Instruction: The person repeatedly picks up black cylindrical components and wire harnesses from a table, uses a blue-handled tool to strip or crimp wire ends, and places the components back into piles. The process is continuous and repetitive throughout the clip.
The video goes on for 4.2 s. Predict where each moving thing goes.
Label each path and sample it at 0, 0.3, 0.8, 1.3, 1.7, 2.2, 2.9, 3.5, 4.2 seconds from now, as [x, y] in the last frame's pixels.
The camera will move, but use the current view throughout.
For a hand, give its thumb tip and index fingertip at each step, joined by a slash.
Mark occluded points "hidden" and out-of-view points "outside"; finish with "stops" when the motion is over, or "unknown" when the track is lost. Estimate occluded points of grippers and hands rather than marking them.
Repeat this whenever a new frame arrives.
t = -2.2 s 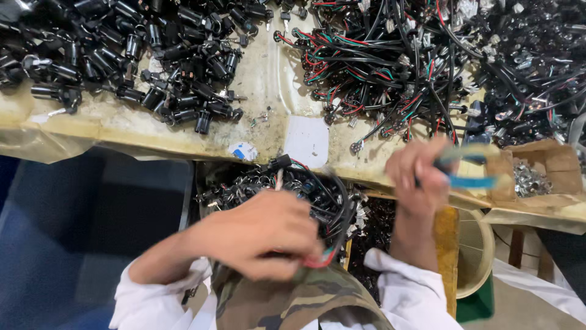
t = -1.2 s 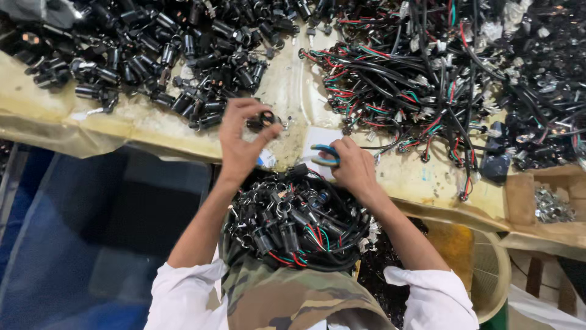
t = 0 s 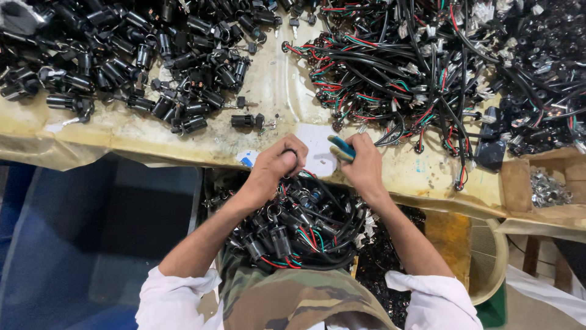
blue-handled pliers: [342, 148] [354, 160] [349, 180] [426, 217] [376, 61] [389, 115] [419, 97] [495, 283] [407, 214]
black cylindrical key switch: [290, 160] [303, 185] [316, 190] [343, 221] hidden hidden hidden hidden hidden
black wire harness: [325, 188] [336, 204] [323, 165] [342, 173] [355, 238] [341, 246] hidden hidden hidden
black wire harness: hidden hidden hidden hidden hidden hidden [386, 129] [432, 268] [384, 223]
bunch of black wire harnesses: [357, 64] [357, 64] [357, 64] [357, 64] [353, 68] [354, 111] [348, 106] [376, 106] [357, 110]
bunch of black key switches: [156, 78] [156, 78] [156, 78] [156, 78] [156, 78] [162, 79] [209, 96] [221, 102] [217, 98]
left hand: [293, 157]/[299, 163] [319, 199]/[320, 188] [329, 205]/[323, 188] [354, 239]/[341, 217] [319, 271]/[333, 263] [203, 79]/[179, 50] [267, 114]/[264, 96] [352, 137]/[365, 91] [269, 155]/[271, 115]
right hand: [342, 156]/[348, 145] [335, 167]/[349, 159] [319, 185]/[339, 168] [435, 231]/[398, 224] [374, 67]/[383, 53] [370, 115]/[391, 101] [401, 91]/[400, 90] [489, 269]/[466, 260] [383, 217]/[393, 213]

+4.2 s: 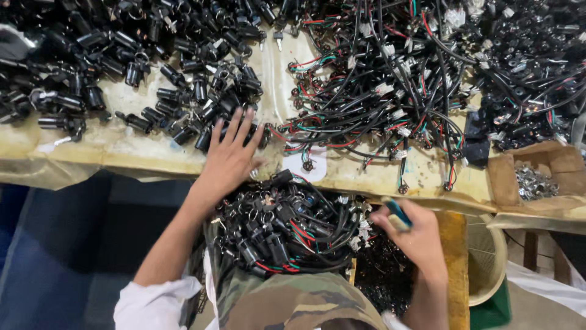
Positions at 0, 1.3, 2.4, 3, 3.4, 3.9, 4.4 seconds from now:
blue-handled pliers: [397, 215] [336, 175] [393, 200] [358, 229] [437, 247] [449, 257] [333, 141]
black cylindrical key switch: [249, 77] [246, 71] [312, 192] [315, 227] hidden hidden hidden
black wire harness: [343, 149] [336, 156] [373, 143] [307, 190] [334, 217] [351, 213] [364, 313]
left hand: [260, 164]/[259, 126] [253, 80]/[245, 63] [325, 206]/[328, 190] [329, 238]/[318, 223] [351, 285]/[347, 258] [360, 282]/[356, 257] [293, 311]/[313, 301]
right hand: [374, 219]/[384, 214] [339, 186]/[338, 163] [347, 199]/[366, 187] [325, 239]/[340, 218] [504, 264]/[427, 259] [487, 260]/[428, 265] [342, 151]/[344, 143]

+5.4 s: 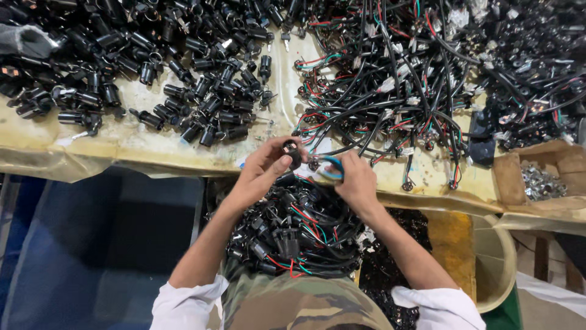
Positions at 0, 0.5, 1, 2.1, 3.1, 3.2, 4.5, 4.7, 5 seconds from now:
blue-handled pliers: [332, 168] [389, 183] [442, 222] [428, 169] [366, 157] [354, 167] [334, 206] [375, 195] [391, 217]
black cylindrical key switch: [291, 150] [305, 186] [312, 195] hidden [289, 255] stops
black cylindrical key switch: [235, 133] [235, 133] [235, 133] [235, 133] [235, 133] [235, 133] [314, 226] [309, 208] [298, 185]
black wire harness: [346, 148] [340, 167] [355, 204] [338, 218] [339, 252] stops
black wire harness: hidden hidden hidden hidden [347, 153] [346, 153] [317, 162] [349, 196] [397, 158]
left hand: [288, 159]/[296, 140] [319, 203]/[306, 171] [329, 205]/[331, 187] [301, 278]/[323, 265] [285, 204]/[287, 195] [262, 164]/[260, 153] [319, 242]/[318, 224] [323, 224]/[313, 210] [319, 195]/[311, 191]
right hand: [338, 175]/[338, 161] [361, 189]/[373, 184] [381, 205]/[391, 196] [394, 167]/[388, 168] [371, 164]/[371, 152] [352, 172]/[354, 159] [314, 212]/[316, 200] [341, 197]/[345, 194] [364, 201]/[379, 198]

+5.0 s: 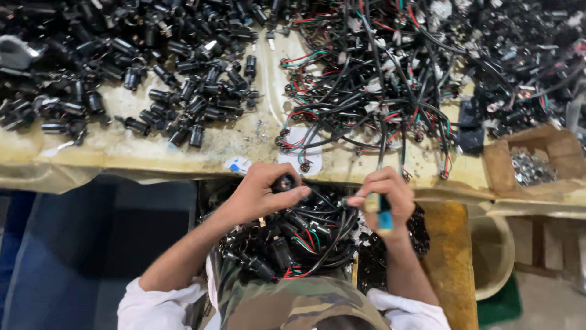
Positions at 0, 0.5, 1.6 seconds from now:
blue-handled pliers: [379, 211] [361, 166] [371, 171]
black cylindrical key switch: [285, 183] [308, 167] [313, 172]
black wire harness: [382, 151] [335, 146] [342, 154]
left hand: [307, 193]/[298, 188] [315, 183]/[316, 141] [313, 183]/[322, 158]
right hand: [351, 196]/[366, 192] [330, 157]/[343, 151] [350, 170]/[365, 165]

